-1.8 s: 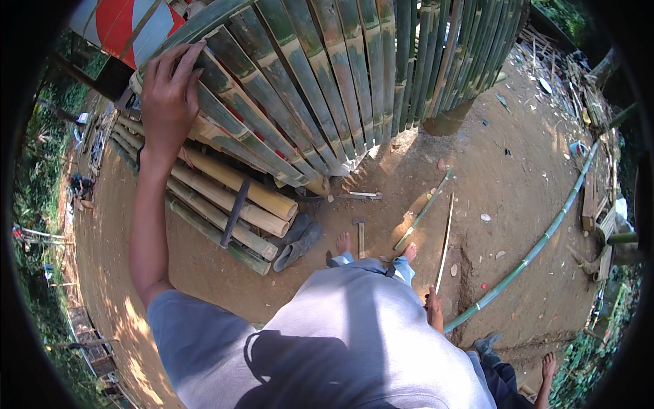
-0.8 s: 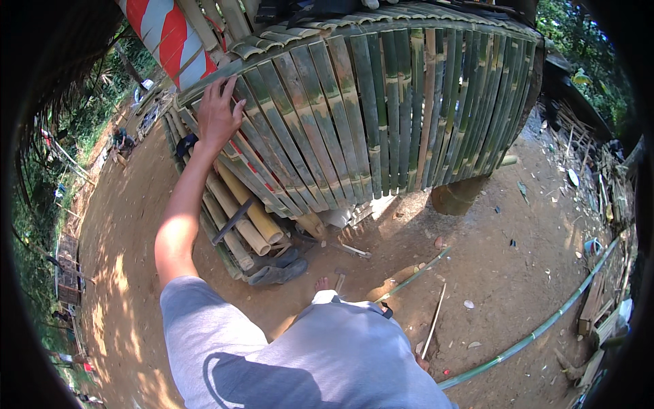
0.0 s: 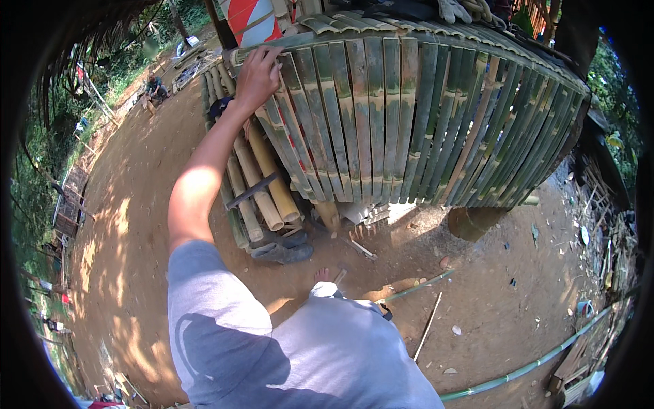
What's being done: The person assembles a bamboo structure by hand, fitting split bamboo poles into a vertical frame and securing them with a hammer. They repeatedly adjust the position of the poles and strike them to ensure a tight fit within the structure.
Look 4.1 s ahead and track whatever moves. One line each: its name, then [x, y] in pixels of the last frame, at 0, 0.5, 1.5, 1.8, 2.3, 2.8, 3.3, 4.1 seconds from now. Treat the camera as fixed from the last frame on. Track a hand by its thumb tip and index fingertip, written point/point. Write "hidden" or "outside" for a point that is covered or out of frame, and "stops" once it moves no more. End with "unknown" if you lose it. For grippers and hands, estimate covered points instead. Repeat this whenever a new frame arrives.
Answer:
split bamboo strip: [427, 327] [426, 322] [406, 318] [406, 320] [402, 318] [402, 321] [403, 320] [393, 319]
left hand: [277, 64]/[279, 49] [271, 71]/[270, 55] [267, 73]/[270, 55] [265, 73]/[272, 55] [272, 76]/[276, 56] [277, 75]/[278, 55] [245, 70]/[246, 55] [249, 72]/[247, 60]
right hand: [408, 345]/[401, 353] [408, 340]/[402, 349] [395, 339]/[389, 348] [393, 340]/[387, 349] [390, 340]/[384, 349] [388, 342]/[381, 351] [387, 346]/[381, 356] [380, 343]/[374, 353]

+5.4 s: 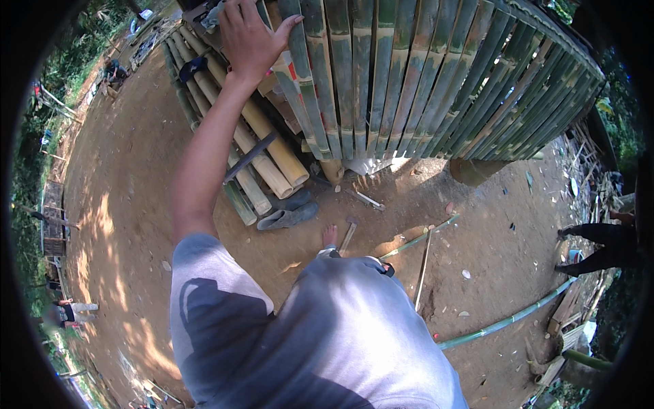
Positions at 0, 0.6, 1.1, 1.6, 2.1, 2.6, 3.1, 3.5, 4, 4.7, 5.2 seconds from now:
split bamboo strip: [422, 273] [423, 270] [423, 267] [424, 262] [422, 251] [398, 250] [374, 250] [383, 316] [379, 373] [480, 283] [510, 224]
left hand: [301, 15]/outside [300, 13]/outside [304, 12]/outside [263, 10]/outside [256, 34]/[237, 14] [286, 257]/[284, 262] [274, 225]/[275, 222] [307, 245]/[306, 243] [318, 259]/[316, 258] [445, 237]/[441, 234] [523, 193]/[521, 192]
right hand: [407, 297]/[402, 308] [404, 287]/[400, 298] [406, 288]/[403, 299] [406, 286]/[403, 297] [400, 274]/[398, 287] [388, 257]/[388, 270] [382, 283]/[381, 294] [364, 341]/[358, 347] [356, 377]/[352, 375] [457, 332]/[457, 335] [529, 265]/[531, 265]

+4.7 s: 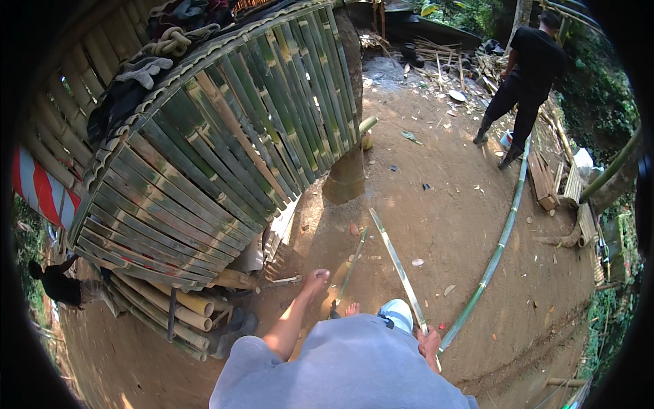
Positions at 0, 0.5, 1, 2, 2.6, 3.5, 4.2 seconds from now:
split bamboo strip: [403, 276] [378, 208] [359, 176] [268, 25] [269, 26] [261, 32] [258, 34]
left hand: [327, 273]/[327, 272] [338, 186]/[341, 185] [320, 195]/[318, 195] [186, 77]/[185, 88] [199, 77]/[182, 68] stops
right hand: [418, 330]/[424, 331] [433, 219]/[437, 216] [421, 160]/[417, 153] [329, 13]/[322, 2] stops

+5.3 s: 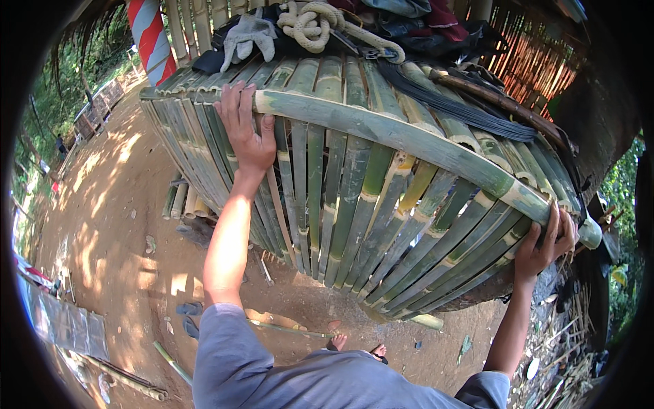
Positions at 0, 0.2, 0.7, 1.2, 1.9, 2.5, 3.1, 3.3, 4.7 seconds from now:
split bamboo strip: [405, 135] [403, 134] [395, 124] [391, 122] [409, 113] [409, 189] [384, 325] [445, 325] [527, 307]
left hand: [274, 111]/[254, 85] [273, 112]/[255, 84] [272, 123]/[257, 84] [269, 120]/[251, 83] [274, 165]/[248, 129] [306, 377]/[298, 375] [395, 380]/[409, 367] [449, 391]/[451, 376] [336, 386]/[338, 379]
right hand: [538, 220]/[554, 204] [540, 221]/[557, 204] [542, 217]/[558, 199] [544, 216]/[557, 196] [540, 211]/[554, 191] [490, 316]/[505, 306] [416, 405]/[424, 395] [416, 407]/[416, 400] outside

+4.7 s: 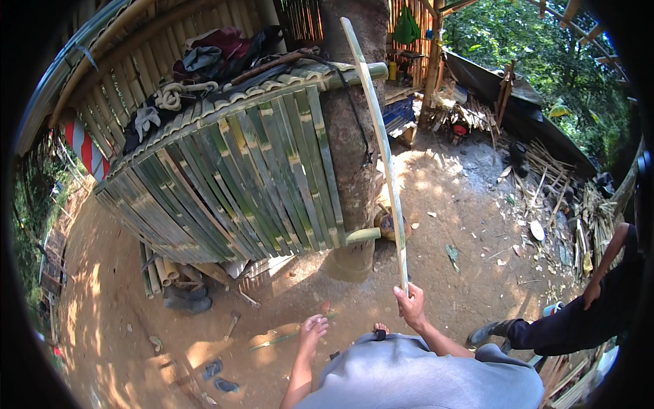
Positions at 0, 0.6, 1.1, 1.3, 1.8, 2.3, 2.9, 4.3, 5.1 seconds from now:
split bamboo strip: [382, 148] [395, 184] [421, 191] [444, 213] [436, 225] [430, 231] [416, 242] [389, 307] [416, 335]
left hand: [320, 319]/[321, 316] [330, 317]/[331, 314] [334, 320]/[335, 317] [334, 323]/[335, 320] [334, 324]/[336, 321] [340, 321]/[341, 318] [340, 322]/[341, 320] [313, 362]/[314, 359] [347, 388]/[347, 384]
right hand: [396, 288]/[400, 298] [408, 299]/[412, 301] [409, 294]/[413, 301] [414, 287]/[417, 294] [416, 284]/[420, 292] [416, 285]/[418, 294] [411, 291]/[412, 299] [412, 317]/[417, 319] [447, 341]/[448, 339]

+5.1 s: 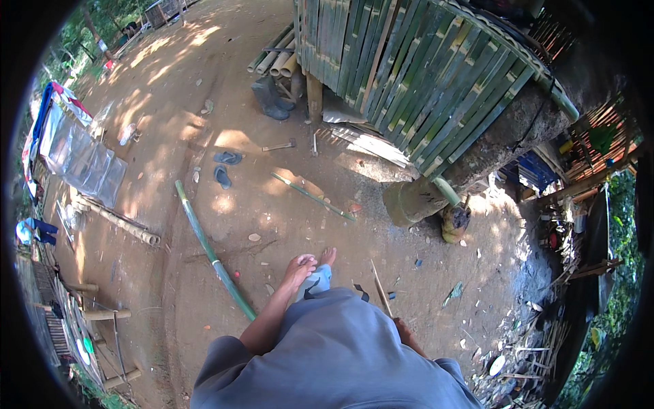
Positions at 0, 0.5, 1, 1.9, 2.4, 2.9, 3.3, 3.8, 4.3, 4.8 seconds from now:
split bamboo strip: [383, 297] [387, 331] [330, 302] [281, 322] [291, 335] [312, 335] [321, 335] [331, 336] stops
left hand: [312, 261]/[314, 259] [291, 302]/[294, 300] [208, 328]/[212, 326] [235, 282]/[246, 283] [244, 304]/[252, 308] [224, 289]/[233, 284] [113, 386]/[109, 382] unknown
right hand: [391, 328]/[392, 327] [387, 345]/[390, 349] [331, 322]/[338, 323] [290, 339]/[292, 329] [302, 344]/[308, 341] [309, 345]/[325, 343] [330, 356]/[347, 356] [336, 357]/[351, 356] stops

